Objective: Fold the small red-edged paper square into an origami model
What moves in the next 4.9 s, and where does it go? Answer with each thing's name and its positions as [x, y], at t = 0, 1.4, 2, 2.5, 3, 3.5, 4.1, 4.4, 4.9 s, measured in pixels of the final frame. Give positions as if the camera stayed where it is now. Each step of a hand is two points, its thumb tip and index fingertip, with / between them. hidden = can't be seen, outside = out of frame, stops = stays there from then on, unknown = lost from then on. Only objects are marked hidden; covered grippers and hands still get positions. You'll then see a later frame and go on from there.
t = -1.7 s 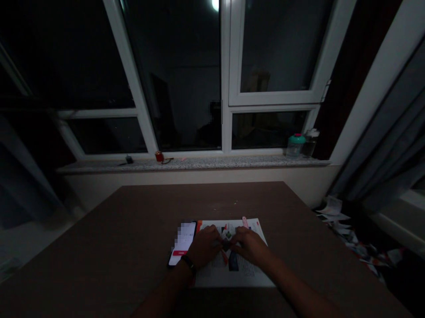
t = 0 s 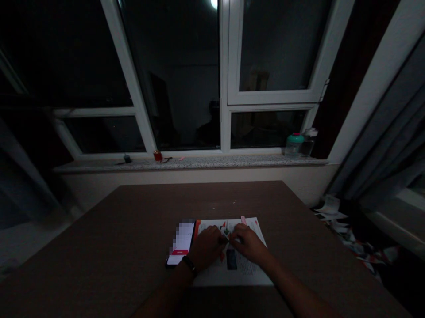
left hand: [223, 245]/[224, 243] [221, 241]/[219, 239] [219, 243]/[224, 232] [220, 243]/[223, 240] [219, 243]/[222, 244] [223, 246]/[223, 244] [221, 245]/[222, 244] [222, 243]/[224, 245] [229, 254]/[225, 245]
right hand: [233, 240]/[231, 243] [231, 242]/[230, 233] [234, 238]/[233, 237] [235, 239]/[231, 239] [235, 243]/[232, 246] [232, 245]/[231, 241] [233, 244]/[234, 244] [232, 244]/[232, 245] [233, 248]/[230, 251]

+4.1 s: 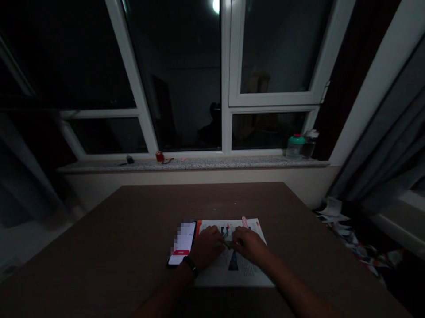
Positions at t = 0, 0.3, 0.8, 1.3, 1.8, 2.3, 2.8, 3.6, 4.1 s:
left hand: [222, 246]/[222, 245] [223, 244]/[225, 246] [229, 256]/[226, 246] [216, 245]/[222, 244] [218, 244]/[228, 241] [221, 242]/[230, 239] [223, 244]/[230, 242] [222, 244]/[227, 246] [218, 244]/[225, 244]
right hand: [234, 246]/[235, 246] [233, 245]/[233, 247] [234, 249]/[231, 252] [238, 241]/[234, 236] [235, 237]/[236, 242] [238, 241]/[233, 239] [240, 240]/[232, 243] [234, 242]/[234, 246] [234, 242]/[233, 244]

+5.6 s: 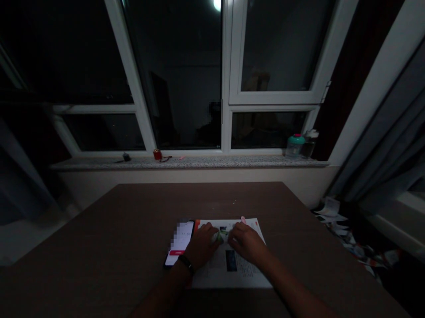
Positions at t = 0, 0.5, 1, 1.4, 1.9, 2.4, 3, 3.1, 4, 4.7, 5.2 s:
small folded printed paper: [221, 237] [221, 238] [227, 232] [226, 238] [225, 241] [224, 244] [225, 244] stops
left hand: [218, 241]/[220, 235] [217, 236]/[217, 235] [221, 240]/[223, 240] [223, 240]/[225, 239] [219, 244]/[222, 240] [215, 241]/[217, 240] [220, 244]/[222, 244] [221, 244]/[222, 244] [219, 241]/[218, 246] [220, 243]/[216, 249] [220, 242]/[215, 248]
right hand: [231, 240]/[229, 242] [227, 246]/[226, 243] [230, 238]/[226, 238] [231, 237]/[226, 235] [232, 245]/[228, 234] [232, 242]/[233, 237] [229, 243]/[228, 244] [229, 242]/[229, 245] [235, 241]/[236, 246] stops

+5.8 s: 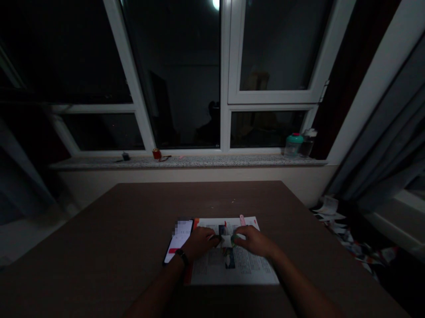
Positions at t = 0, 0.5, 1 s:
left hand: [218, 239]/[214, 246] [216, 231]/[216, 235] [215, 231]/[211, 243]
right hand: [235, 240]/[236, 245] [236, 231]/[236, 227] [231, 242]/[234, 237]

